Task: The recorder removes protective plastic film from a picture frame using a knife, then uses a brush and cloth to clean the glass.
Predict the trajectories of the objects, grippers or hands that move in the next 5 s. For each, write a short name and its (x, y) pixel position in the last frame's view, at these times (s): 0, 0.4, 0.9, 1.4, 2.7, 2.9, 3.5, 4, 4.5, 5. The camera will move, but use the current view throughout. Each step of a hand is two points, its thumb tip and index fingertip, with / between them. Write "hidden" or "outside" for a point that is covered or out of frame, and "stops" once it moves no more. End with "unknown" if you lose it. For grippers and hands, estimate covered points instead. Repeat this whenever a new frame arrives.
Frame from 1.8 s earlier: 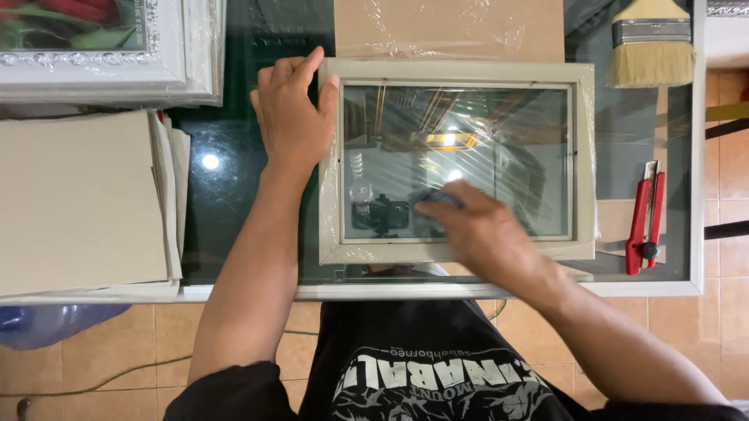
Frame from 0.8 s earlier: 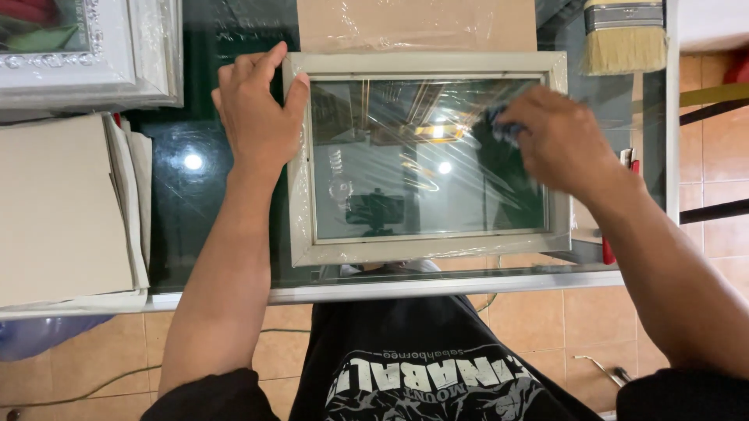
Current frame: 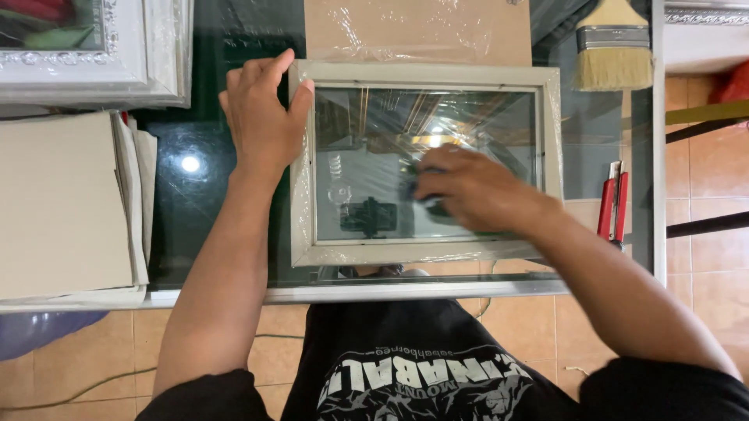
small blue cloth: (424, 187) (390, 164) (507, 134) (439, 117) (396, 101) (497, 102) (489, 157) (455, 186) (424, 208) (401, 219)
right hand: (444, 200)/(422, 196) (409, 176)/(388, 174) (511, 145)/(493, 135) (450, 127)/(442, 107) (401, 110)/(393, 92) (492, 108)/(492, 91) (494, 164)/(488, 145) (461, 189)/(453, 171) (433, 207)/(420, 188) (413, 219)/(398, 201)

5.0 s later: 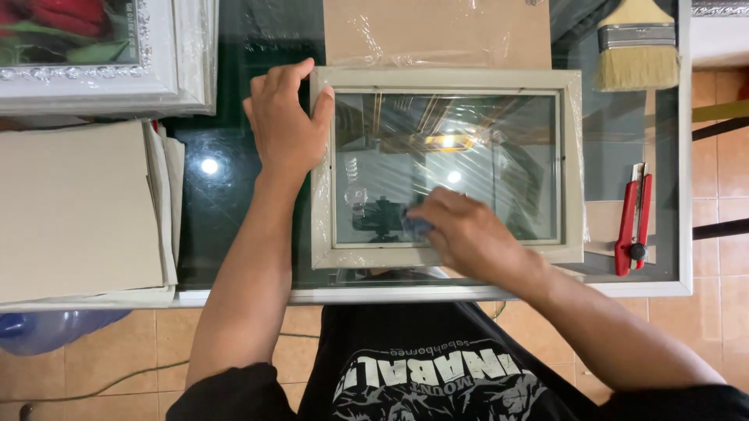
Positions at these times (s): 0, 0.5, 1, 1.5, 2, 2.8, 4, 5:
small blue cloth: (415, 225) (395, 235) (378, 239) (346, 222) (479, 214) (366, 176) (403, 118) (513, 173)
right hand: (428, 225)/(413, 207) (411, 230)/(393, 213) (394, 238)/(375, 222) (366, 225)/(347, 210) (494, 217)/(470, 207) (391, 187)/(382, 167) (414, 133)/(413, 115) (509, 181)/(507, 165)

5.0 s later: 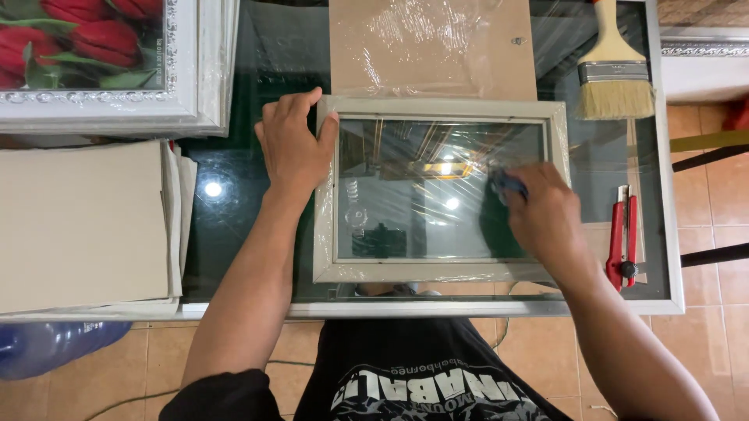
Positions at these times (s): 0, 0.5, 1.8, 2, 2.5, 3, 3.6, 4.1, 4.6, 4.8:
small blue cloth: (508, 185) (503, 179) (380, 152) (417, 240) (350, 179) (503, 160) (521, 144) (360, 131) (482, 150) (393, 149)
left hand: (334, 117)/(320, 92) (334, 118)/(321, 93) (335, 117)/(320, 91) (334, 116)/(319, 90) (337, 113)/(321, 87) (336, 113)/(321, 87) (338, 112)/(323, 87) (338, 110)/(324, 85) (338, 108)/(321, 83) (341, 102)/(328, 89)
right hand: (504, 193)/(502, 177) (494, 187)/(492, 167) (397, 175)/(387, 157) (428, 245)/(414, 224) (361, 202)/(347, 180) (500, 170)/(500, 150) (514, 149)/(519, 129) (377, 146)/(370, 123) (483, 158)/(486, 135) (410, 165)/(403, 139)

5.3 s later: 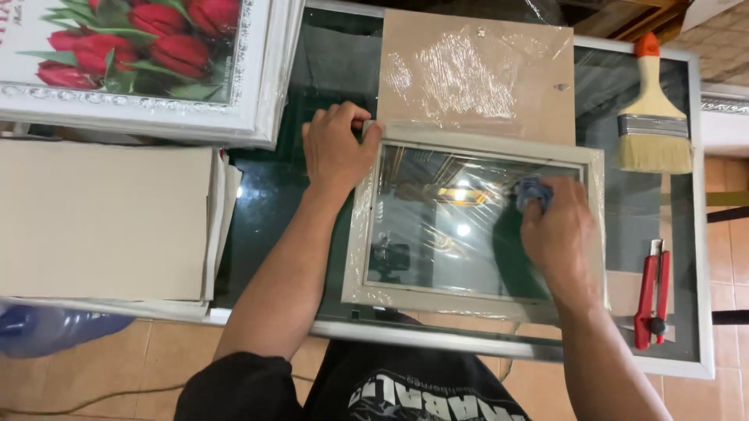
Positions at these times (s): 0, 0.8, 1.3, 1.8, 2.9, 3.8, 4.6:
small blue cloth: (531, 194) (486, 205) (528, 218) (415, 213) (525, 235) (408, 191) (435, 194)
right hand: (528, 207)/(534, 186) (486, 219)/(487, 199) (521, 222)/(523, 200) (427, 224)/(422, 203) (521, 244)/(526, 225) (416, 200)/(408, 182) (447, 211)/(433, 191)

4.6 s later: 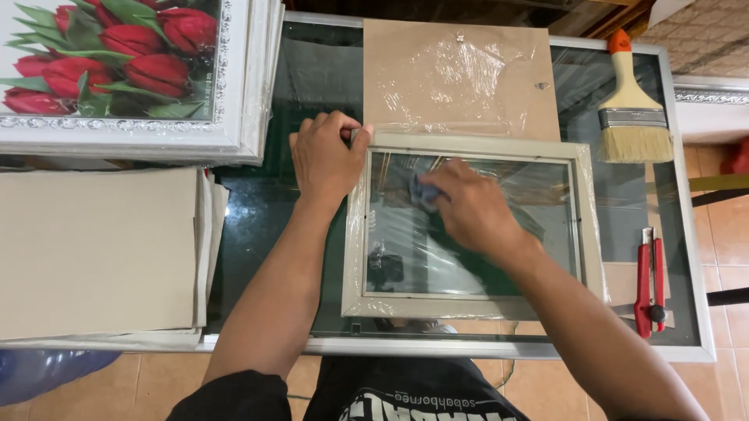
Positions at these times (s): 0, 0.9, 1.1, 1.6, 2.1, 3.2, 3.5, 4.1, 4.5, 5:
small blue cloth: (425, 191) (473, 224) (493, 175) (528, 191) (540, 289) (394, 207) (549, 202) (534, 180) (379, 161) (437, 257)
right hand: (437, 207)/(422, 187) (490, 231)/(473, 212) (503, 189)/(491, 168) (536, 205)/(525, 185) (550, 299)/(527, 274) (411, 223)/(411, 201) (542, 206)/(551, 189) (528, 188)/(537, 171) (398, 172)/(390, 158) (455, 270)/(441, 247)

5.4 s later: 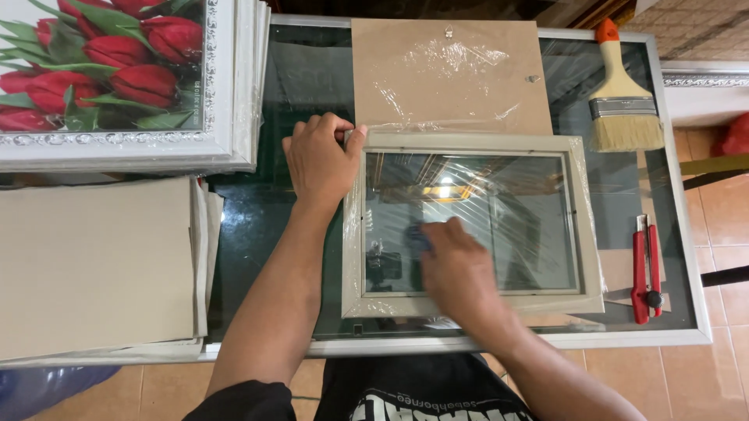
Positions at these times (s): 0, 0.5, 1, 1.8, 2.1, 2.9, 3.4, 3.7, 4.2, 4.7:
small blue cloth: (419, 239) (511, 217) (499, 181) (522, 165) (519, 214) (483, 272) (465, 231) (460, 207) (447, 252) (427, 281)
right hand: (431, 254)/(427, 230) (504, 225)/(511, 206) (502, 192)/(508, 175) (524, 172)/(520, 152) (533, 224)/(519, 202) (504, 274)/(481, 250) (483, 242)/(463, 219) (475, 213)/(458, 194) (464, 253)/(442, 233) (450, 281)/(422, 263)

